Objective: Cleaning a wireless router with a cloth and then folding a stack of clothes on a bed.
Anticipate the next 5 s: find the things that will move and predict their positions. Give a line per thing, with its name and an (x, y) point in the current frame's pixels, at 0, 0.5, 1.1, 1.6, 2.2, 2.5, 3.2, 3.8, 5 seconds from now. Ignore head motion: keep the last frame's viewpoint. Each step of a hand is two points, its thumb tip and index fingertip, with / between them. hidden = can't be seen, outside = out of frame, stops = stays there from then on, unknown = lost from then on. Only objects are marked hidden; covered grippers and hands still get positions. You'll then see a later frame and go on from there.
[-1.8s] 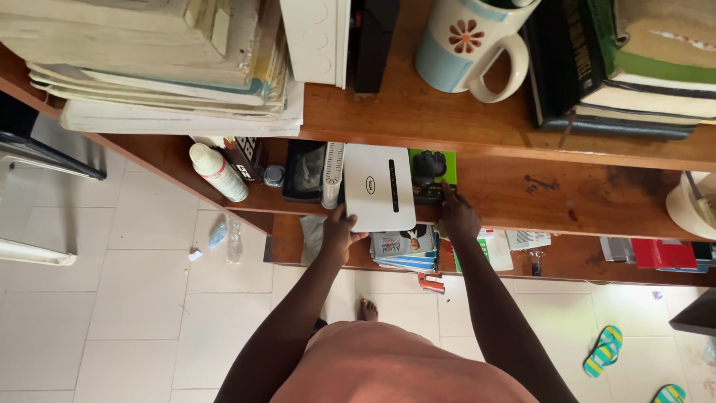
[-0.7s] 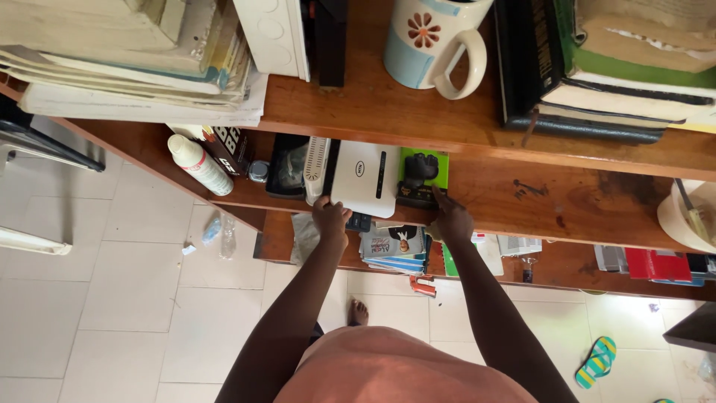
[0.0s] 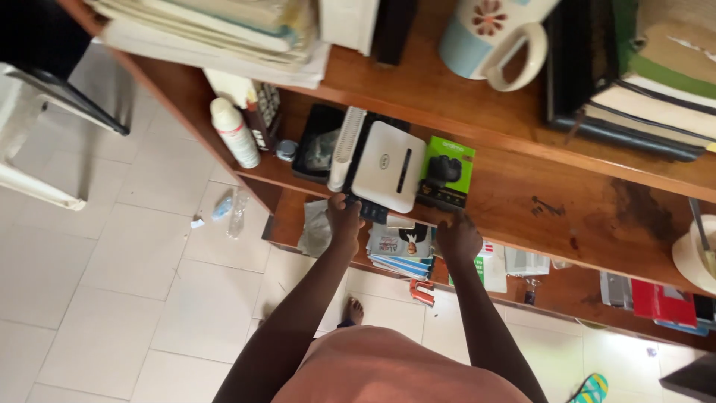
tan cleaning cloth: hidden (316, 246) (151, 258) (53, 222) (12, 131) (10, 109) outside outside outside
left hand: (359, 203)/(345, 195) (308, 222)/(309, 215) (160, 277)/(148, 242) (60, 235)/(51, 220) (5, 140)/(5, 130) (10, 122)/(8, 113) outside outside outside
right hand: (446, 222)/(452, 219) (321, 217)/(322, 216) (163, 235)/(159, 238) (41, 241)/(46, 211) (11, 138)/(17, 126) outside/(11, 104) outside outside outside

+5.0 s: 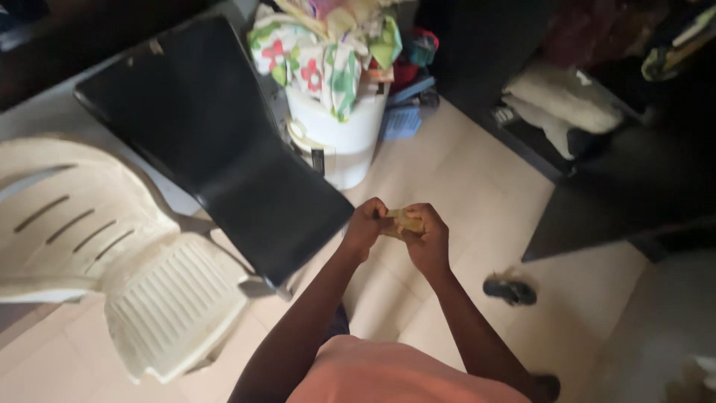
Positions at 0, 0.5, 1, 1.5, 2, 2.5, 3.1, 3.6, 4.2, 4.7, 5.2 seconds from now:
tan cleaning cloth: (402, 224) (371, 143) (354, 87) (354, 19) outside outside (359, 16) (360, 43) (346, 139) (335, 234) (273, 306)
stack of colourful folded clothes: hidden outside outside outside outside outside outside (333, 45) (312, 193) (320, 293) (288, 366)
black tank top: hidden hidden outside outside outside outside outside outside (266, 159) (267, 294) outside
left hand: (394, 222)/(383, 218) (361, 147)/(354, 143) (347, 96)/(339, 94) (344, 23)/(341, 19) outside outside outside outside (234, 234)/(243, 221) (235, 370)/(217, 311) outside
right hand: (402, 228)/(409, 212) (376, 146)/(374, 130) (360, 80)/(357, 69) outside outside outside outside (340, 14)/(314, 23) (314, 126)/(287, 139) (297, 244)/(276, 266) (213, 334)/(220, 358)

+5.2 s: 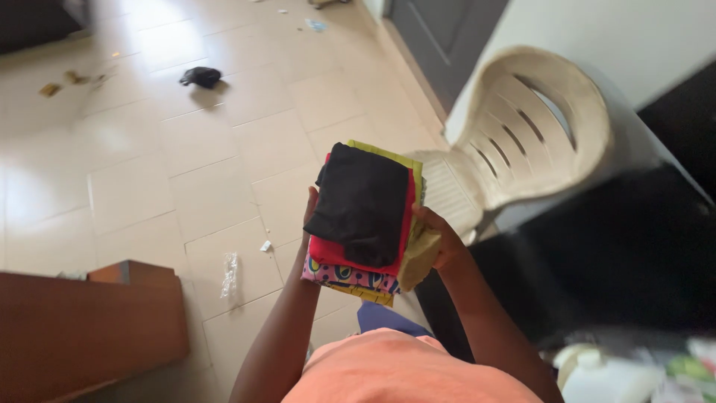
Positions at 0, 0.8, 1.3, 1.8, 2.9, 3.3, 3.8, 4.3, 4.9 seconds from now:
tan cleaning cloth: (418, 257) (381, 168) (312, 119) (243, 95) outside outside outside outside outside
stack of colourful folded clothes: (360, 255) (333, 157) (262, 99) (188, 78) outside outside outside outside outside
black tank top: (360, 204) (321, 150) (250, 96) (176, 82) outside outside outside outside outside
left hand: (313, 188)/(348, 175) (287, 161)/(293, 149) (245, 94)/(244, 86) (173, 85)/(171, 80) outside outside outside outside outside
right hand: (416, 207)/(394, 208) (347, 137)/(344, 136) (277, 95)/(279, 93) (204, 78)/(208, 75) outside outside outside outside outside

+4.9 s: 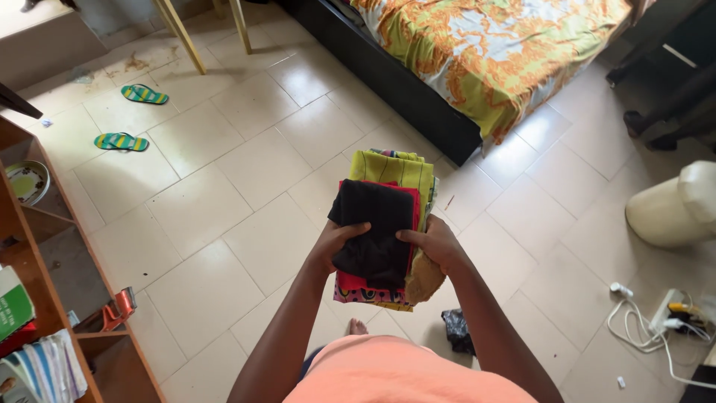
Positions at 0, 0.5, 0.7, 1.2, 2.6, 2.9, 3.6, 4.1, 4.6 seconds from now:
tan cleaning cloth: (424, 276) (409, 217) (392, 189) (343, 129) (393, 33) (398, 13) outside outside (468, 8)
stack of colourful folded clothes: (384, 229) (373, 193) (364, 170) (331, 125) (384, 50) (396, 40) (407, 24) (434, 18) (458, 38)
black tank top: (373, 233) (360, 183) (347, 155) (306, 96) (371, 6) outside outside outside outside
left hand: (368, 227)/(366, 205) (356, 177)/(354, 162) (342, 146)/(342, 133) (299, 83)/(303, 77) outside outside outside outside outside
right hand: (399, 236)/(405, 222) (383, 182)/(387, 170) (368, 154)/(374, 148) (325, 95)/(333, 93) (387, 5)/(393, 8) outside outside outside outside

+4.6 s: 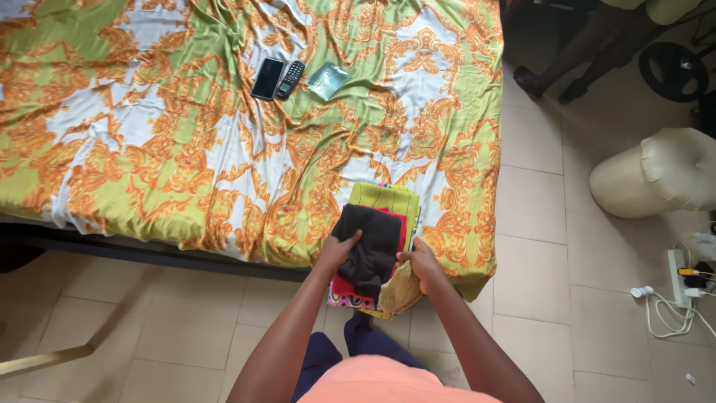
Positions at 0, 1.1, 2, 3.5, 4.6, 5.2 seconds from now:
tan cleaning cloth: (399, 291) (385, 248) (436, 228) stops
stack of colourful folded clothes: (375, 246) (372, 184) (316, 221) stops
black tank top: (367, 247) (362, 215) (368, 198) (356, 193) (245, 168) (219, 163)
left hand: (361, 232)/(358, 226) (356, 197)/(351, 192) (370, 199)/(364, 184) (343, 130)/(354, 138) (113, 40)/(127, 45) (62, 40)/(57, 42)
right hand: (398, 255)/(399, 240) (387, 221)/(391, 217) (389, 208)/(397, 200) (372, 192)/(374, 181) (338, 176)/(340, 179) (351, 172)/(353, 167)

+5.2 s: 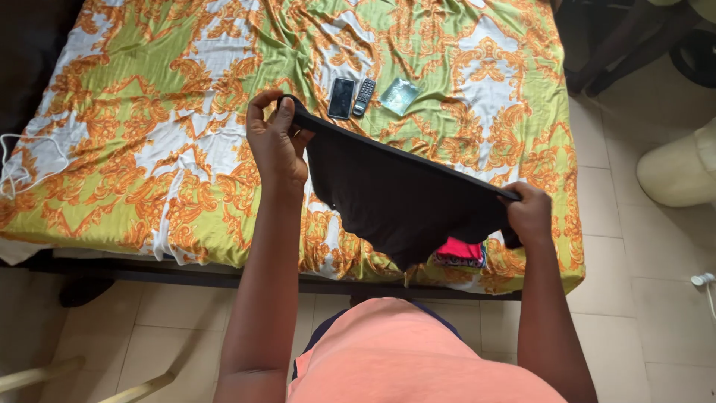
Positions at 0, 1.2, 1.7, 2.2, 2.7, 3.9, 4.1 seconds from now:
black tank top: (397, 199) (444, 192) (447, 182) (418, 181) (388, 159) (369, 198) (368, 197)
left hand: (284, 98)/(277, 100) (277, 138)/(273, 140) (271, 144)/(260, 144) (254, 126)/(243, 110) (233, 91)/(239, 90) (266, 228)/(272, 220) (267, 230)/(276, 224)
right hand: (502, 196)/(503, 191) (594, 169)/(581, 161) (595, 148)/(601, 148) (591, 153)/(588, 149) (552, 116)/(554, 111) (476, 224)/(477, 219) (457, 238)/(466, 230)

